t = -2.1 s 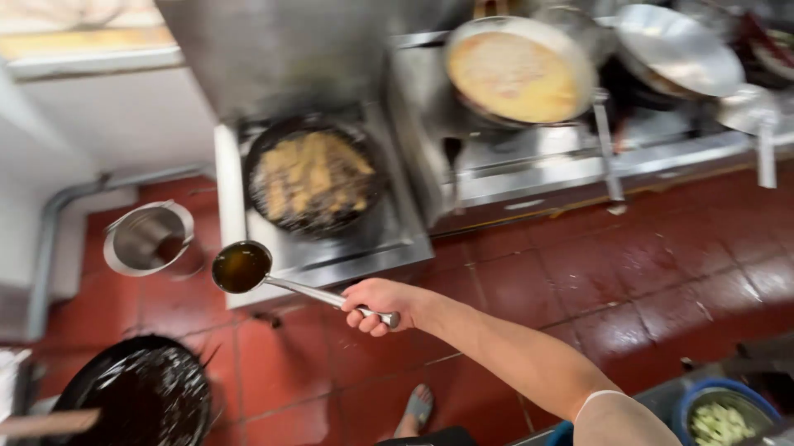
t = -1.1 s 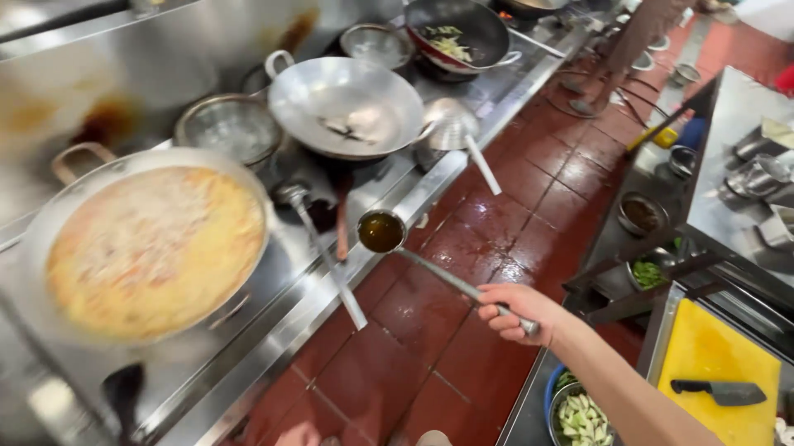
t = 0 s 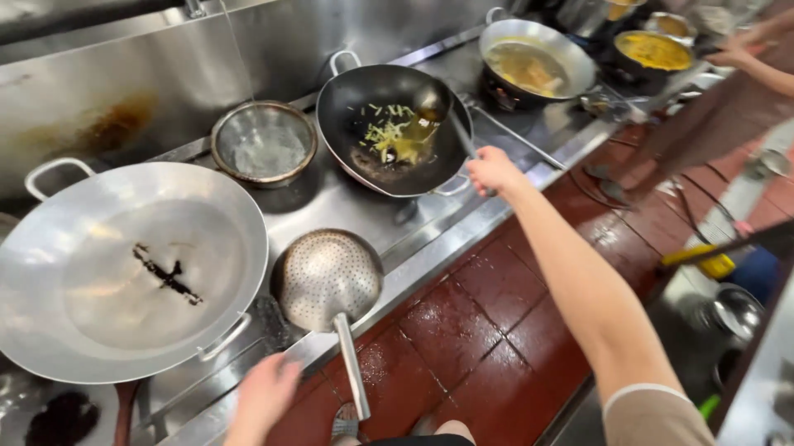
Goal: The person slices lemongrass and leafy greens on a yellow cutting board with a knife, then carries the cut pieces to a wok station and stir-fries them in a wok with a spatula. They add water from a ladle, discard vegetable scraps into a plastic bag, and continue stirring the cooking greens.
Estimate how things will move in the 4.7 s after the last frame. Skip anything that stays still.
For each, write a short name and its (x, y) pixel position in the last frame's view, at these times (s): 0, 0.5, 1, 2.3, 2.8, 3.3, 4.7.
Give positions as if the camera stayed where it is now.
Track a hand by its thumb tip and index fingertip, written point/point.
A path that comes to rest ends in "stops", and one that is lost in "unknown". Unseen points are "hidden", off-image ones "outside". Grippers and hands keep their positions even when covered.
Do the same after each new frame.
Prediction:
long steel ladle: (457, 131) (464, 86) (476, 150) (478, 146) (488, 150) (418, 163) (365, 232)
left hand: (293, 365)/(282, 354) (463, 272)/(463, 274) (453, 276)/(449, 276) (448, 256)/(441, 259) (454, 258)/(456, 254) (416, 335)/(418, 333) (459, 208)/(444, 200)
right hand: (467, 165)/(467, 163) (505, 142)/(504, 114) (526, 189)/(525, 184) (532, 184)/(531, 184) (532, 196)/(534, 198) (485, 217)/(486, 219) unknown

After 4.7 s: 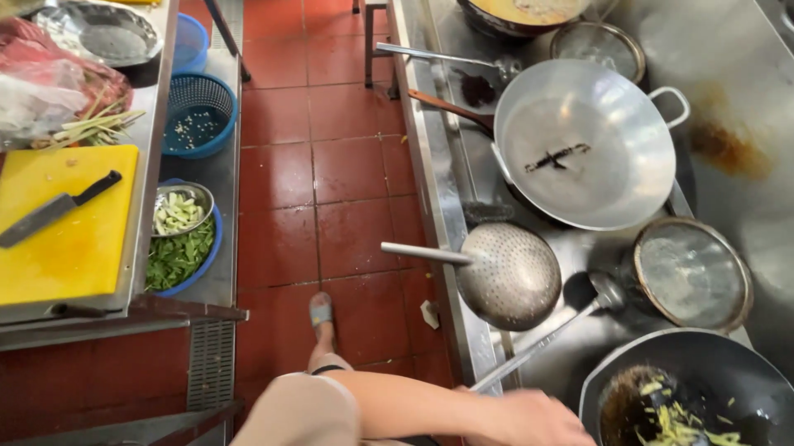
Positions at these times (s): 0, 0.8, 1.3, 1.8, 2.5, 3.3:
wooden spatula: (453, 109) (453, 109) (469, 111) (447, 98) (566, 52) (492, 69)
steel ladle with thick handle: (447, 58) (447, 58) (447, 58) (454, 31) (459, 47) (472, 50)
left hand: (560, 445)/(575, 433) (316, 112)/(323, 111) (340, 47)/(348, 50) outside (395, 47)/(392, 58) (414, 66)/(417, 70)

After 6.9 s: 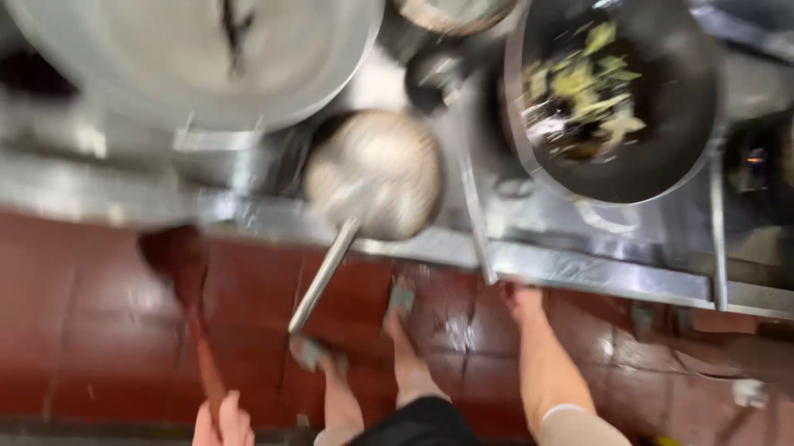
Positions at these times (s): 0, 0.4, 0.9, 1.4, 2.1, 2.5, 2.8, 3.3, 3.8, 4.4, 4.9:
long steel ladle: (465, 167) (465, 167) (465, 167) (465, 167) (471, 158) (449, 145) (447, 156) stops
wooden spatula: (195, 316) (165, 388) (195, 366) (260, 309) (350, 255) (353, 232) (389, 192) (494, 181) (455, 183) (465, 206) (465, 206)
left hand: (233, 400)/(234, 397) outside outside (304, 411)/(309, 407) (394, 360)/(397, 357) (378, 331)/(366, 331) (402, 302)/(386, 287) (332, 299)/(306, 293) (302, 297)/(270, 284) (344, 307)/(346, 294) (669, 233)/(665, 216)
right hand: (513, 271)/(510, 273) (514, 268)/(515, 263) (518, 263)/(527, 259) (517, 263)/(511, 262) (494, 262)/(512, 241) (462, 251)/(478, 238) (405, 286)/(395, 267) (493, 241)/(503, 241) (451, 238)/(466, 223) (513, 284)/(511, 284) (731, 269)/(751, 261)

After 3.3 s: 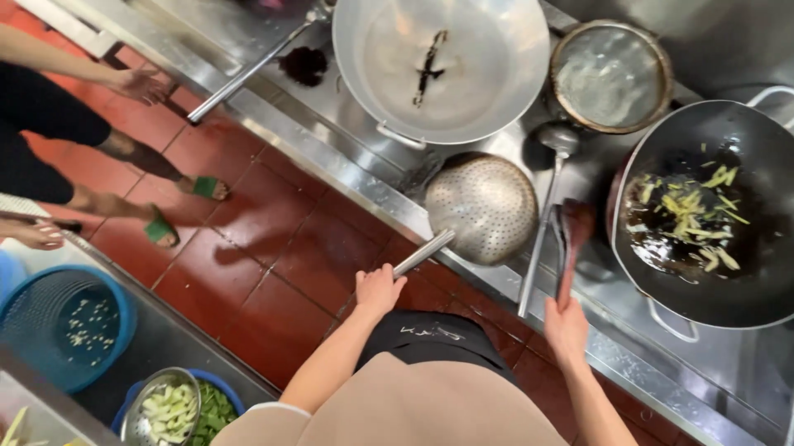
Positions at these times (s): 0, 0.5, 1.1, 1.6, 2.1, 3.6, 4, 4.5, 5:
wooden spatula: (569, 258) (536, 243) (536, 265) (536, 265) (536, 265) (765, 295) (758, 245) (750, 199) (765, 307)
left hand: (406, 282)/(389, 270) (388, 269)/(372, 250) (421, 281)/(425, 274) (706, 350)/(708, 334) (696, 342)/(701, 319) (559, 345)/(549, 326) (605, 337)/(596, 316) (618, 339)/(612, 318) (597, 339)/(590, 319)
right hand: (548, 298)/(557, 304) (516, 277)/(532, 271) (552, 333)/(550, 336) outside (687, 398)/(683, 398) outside outside (789, 253)/outside outside

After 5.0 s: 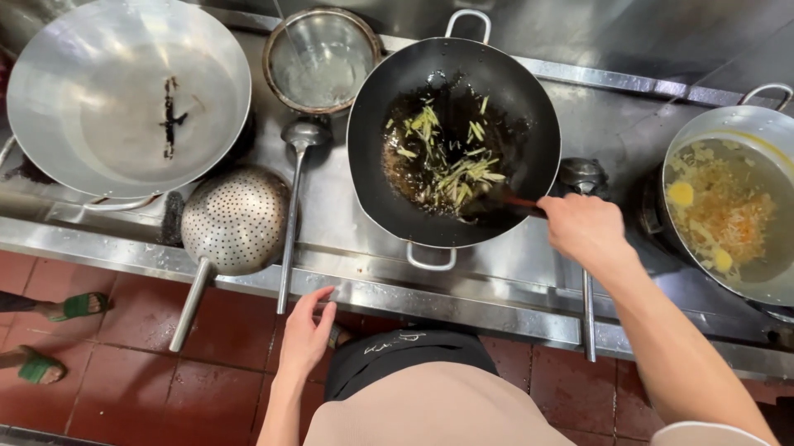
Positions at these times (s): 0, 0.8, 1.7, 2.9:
wooden spatula: (511, 201) (448, 185) (463, 188) (490, 187)
left hand: (333, 305)/(331, 287) (340, 305)/(339, 287) (423, 287)/(423, 266) (430, 269)/(427, 265)
right hand: (554, 217)/(541, 204) (485, 212)/(477, 194) (498, 220)/(489, 200) (526, 227)/(516, 205)

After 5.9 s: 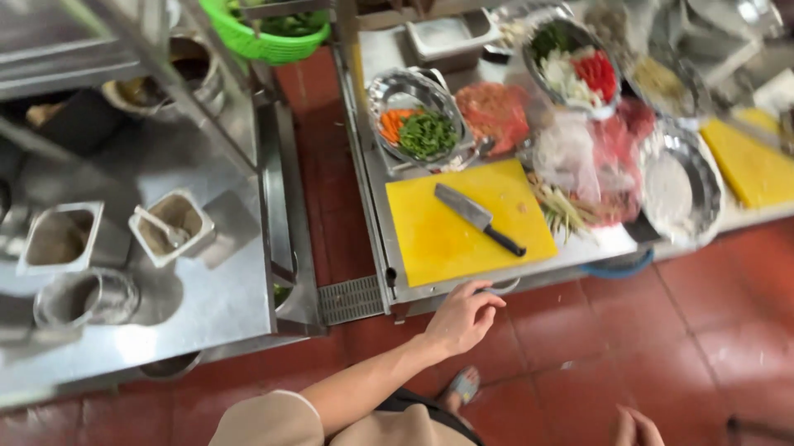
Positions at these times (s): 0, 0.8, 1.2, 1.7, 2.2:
left hand: (492, 313)/(498, 308) (398, 266)/(397, 259) (405, 46)/(407, 17) outside (394, 1)/outside
right hand: (625, 390)/(624, 392) (471, 321)/(467, 300) (452, 92)/(453, 79) outside outside

